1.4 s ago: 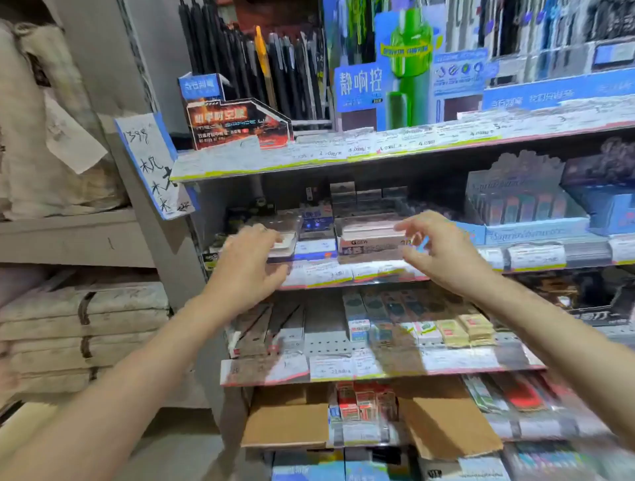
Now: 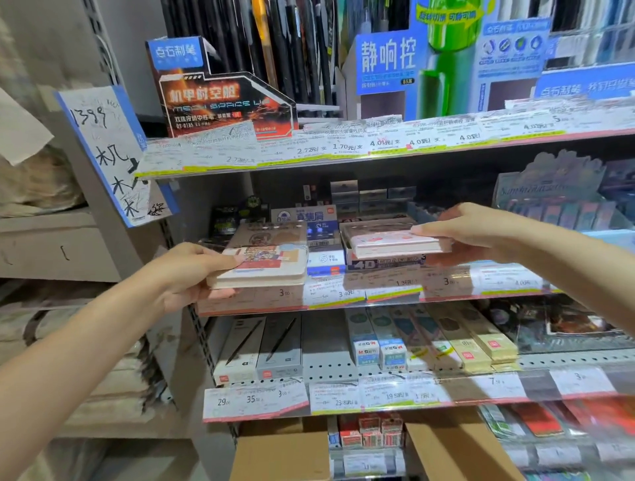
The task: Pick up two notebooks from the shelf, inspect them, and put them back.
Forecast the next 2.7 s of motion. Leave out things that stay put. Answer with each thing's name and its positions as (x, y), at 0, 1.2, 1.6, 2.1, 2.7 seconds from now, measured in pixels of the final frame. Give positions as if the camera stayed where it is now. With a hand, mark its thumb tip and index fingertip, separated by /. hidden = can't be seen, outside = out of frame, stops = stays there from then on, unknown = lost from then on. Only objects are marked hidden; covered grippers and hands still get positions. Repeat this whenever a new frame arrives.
white cartoon travel notebook: (263, 260) (408, 267) (613, 272) outside outside
pink cartoon notebook: (395, 238) (632, 266) outside hidden hidden
left hand: (244, 262)/(241, 271) (384, 287)/(387, 259) unknown
right hand: (411, 232)/(421, 246) outside/(621, 281) outside unknown

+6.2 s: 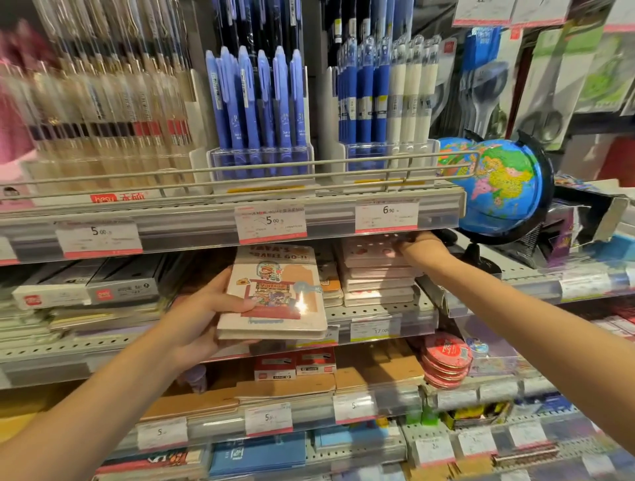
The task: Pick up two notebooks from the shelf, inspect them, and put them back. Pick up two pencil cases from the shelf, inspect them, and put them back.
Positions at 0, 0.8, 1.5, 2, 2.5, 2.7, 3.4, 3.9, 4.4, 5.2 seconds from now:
white cartoon travel notebook: (273, 291) (301, 266) (297, 271) (328, 261) (328, 261) (328, 261) (328, 261) (328, 261) hidden hidden
pink cartoon notebook: (375, 252) (391, 251) (391, 251) (391, 251) (391, 251) (391, 251) (391, 251) (391, 251) hidden hidden
white pen box: (62, 281) (62, 281) (62, 281) (62, 281) (62, 281) (62, 281) (36, 304) outside outside hidden
gray pen box: (129, 277) (129, 277) (129, 277) (129, 277) (154, 280) (159, 279) (156, 286) (127, 312) outside outside
left hand: (267, 311)/(269, 265) (295, 258)/(285, 252) (297, 290)/(284, 262) (178, 281)/(176, 269) (41, 286)/(49, 285) (30, 279)/(40, 282) (26, 318)/(32, 306) outside outside unknown
right hand: (392, 242)/(398, 244) (311, 284)/(311, 257) (304, 287)/(308, 257) (230, 271)/(231, 248) (142, 268)/(163, 269) (134, 268)/(162, 266) (124, 291)/(138, 294) (93, 335)/(96, 327) outside unknown

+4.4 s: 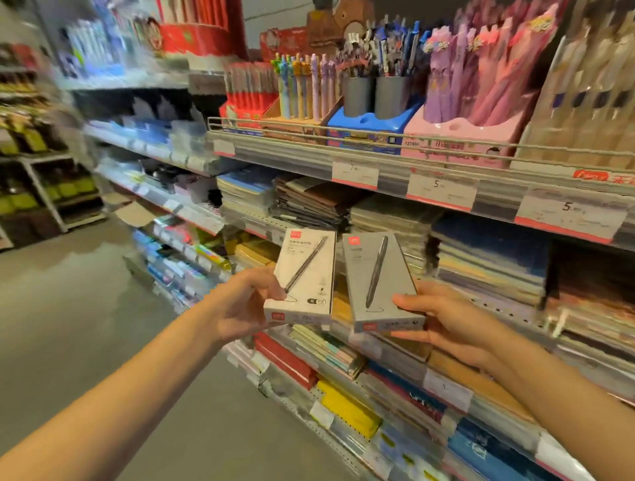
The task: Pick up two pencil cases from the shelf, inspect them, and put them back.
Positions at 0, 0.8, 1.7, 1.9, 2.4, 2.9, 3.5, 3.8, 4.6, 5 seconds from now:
white pen box: (303, 275) (29, 229) (16, 175) (4, 171) (4, 162) (57, 151) (104, 156) (109, 156) (113, 153) (116, 152)
gray pen box: (381, 281) (126, 223) (76, 176) (64, 175) (53, 164) (85, 157) (112, 158) (107, 154) (119, 159) (120, 159)
left hand: (285, 305)/(306, 277) (7, 249)/(37, 233) (5, 182)/(21, 177) outside/(9, 173) outside/(5, 162) (49, 153)/(55, 150) (96, 157)/(98, 156) (100, 153)/(107, 152) (106, 162)/(117, 155) (109, 160)/(118, 155)
right hand: (389, 300)/(383, 288) (115, 228)/(109, 226) (71, 175)/(68, 174) (57, 174)/(55, 176) (45, 164)/(43, 162) (78, 156)/(77, 155) (100, 154)/(110, 158) (103, 152)/(101, 151) (106, 162)/(119, 156) (109, 160)/(120, 156)

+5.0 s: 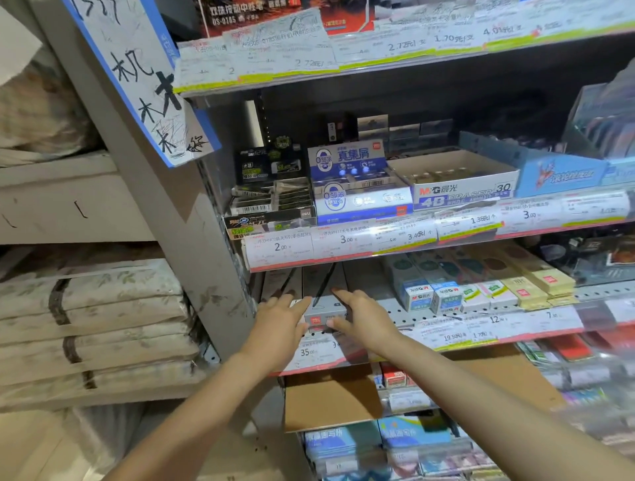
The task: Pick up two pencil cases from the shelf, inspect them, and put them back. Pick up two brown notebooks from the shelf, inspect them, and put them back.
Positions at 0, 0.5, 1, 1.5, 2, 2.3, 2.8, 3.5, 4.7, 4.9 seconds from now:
brown kraft notebook: (331, 397) (331, 397) (337, 395) (334, 397) (345, 398) (346, 412) (410, 407) (514, 394) outside outside
second brown kraft notebook: (501, 377) (501, 377) (500, 376) (498, 381) (508, 379) (518, 382) (542, 384) (528, 393) outside outside
left hand: (307, 317)/(309, 288) (327, 357)/(321, 359) (314, 403)/(304, 416) (306, 410)/(293, 425) (321, 417)/(313, 390) (327, 442)/(313, 408) (399, 452)/(376, 399) (487, 426)/(455, 388) outside/(632, 437) outside
right hand: (326, 317)/(332, 284) (365, 319)/(363, 317) (495, 384)/(506, 399) (529, 387)/(549, 400) (547, 389)/(538, 383) (561, 394)/(540, 372) (584, 403)/(568, 372) (590, 419)/(568, 397) outside outside

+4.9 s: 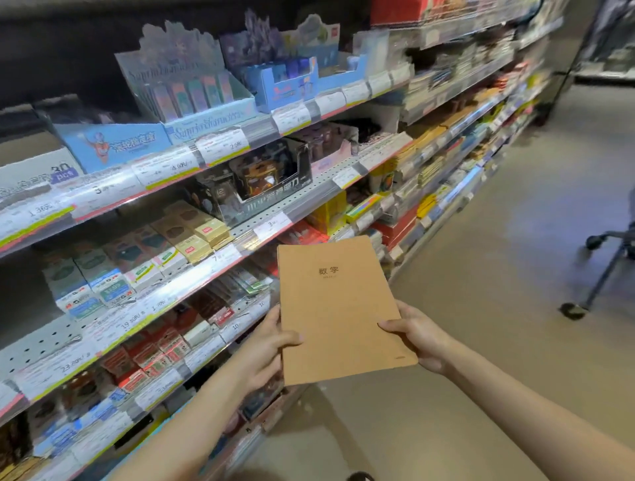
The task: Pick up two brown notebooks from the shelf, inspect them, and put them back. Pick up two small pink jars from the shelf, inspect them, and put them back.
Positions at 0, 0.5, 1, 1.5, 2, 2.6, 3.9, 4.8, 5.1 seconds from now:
brown kraft notebook: (340, 309) (457, 242) (516, 179) (523, 130) (541, 110) (495, 105) (455, 113) stops
second brown kraft notebook: (343, 311) (455, 246) (512, 185) (520, 136) (538, 115) (494, 108) (456, 114) hidden hidden
left hand: (307, 340)/(305, 305) (424, 264)/(420, 232) (481, 197)/(479, 182) (497, 144)/(494, 134) (524, 119)/(517, 114) (485, 118)/(478, 112) (459, 117)/(445, 116) (465, 101)/(464, 107) (464, 101)/(456, 104)
right hand: (378, 326)/(367, 310) (486, 264)/(476, 252) (540, 199)/(534, 188) (541, 147)/(539, 139) (559, 119)/(551, 118) (508, 106)/(504, 104) (462, 112)/(458, 113) (470, 99)/(470, 100) (468, 101)/(466, 102)

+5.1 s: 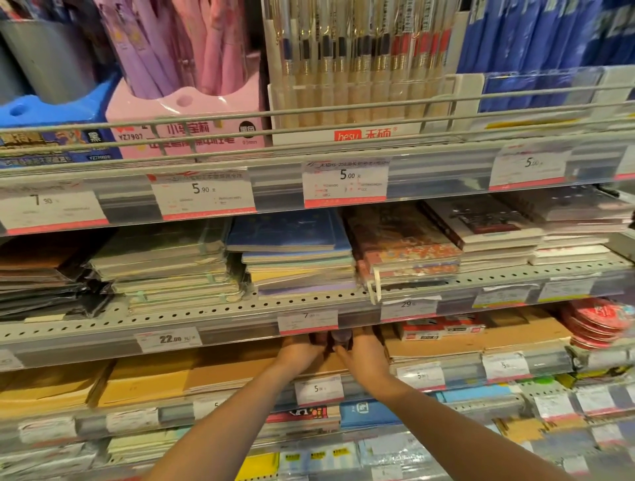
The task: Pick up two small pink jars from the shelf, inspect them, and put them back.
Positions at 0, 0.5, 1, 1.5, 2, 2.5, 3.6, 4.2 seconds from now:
small pink jar: (319, 338) (301, 340) (187, 393) outside outside outside outside outside
small lilac-pink jar: (341, 337) (338, 333) (239, 362) outside outside outside outside outside
left hand: (326, 339)/(322, 329) (310, 350)/(309, 330) (200, 403)/(189, 379) outside outside outside outside outside
right hand: (337, 343)/(339, 342) (331, 343)/(331, 337) (225, 384)/(225, 355) outside outside outside outside outside

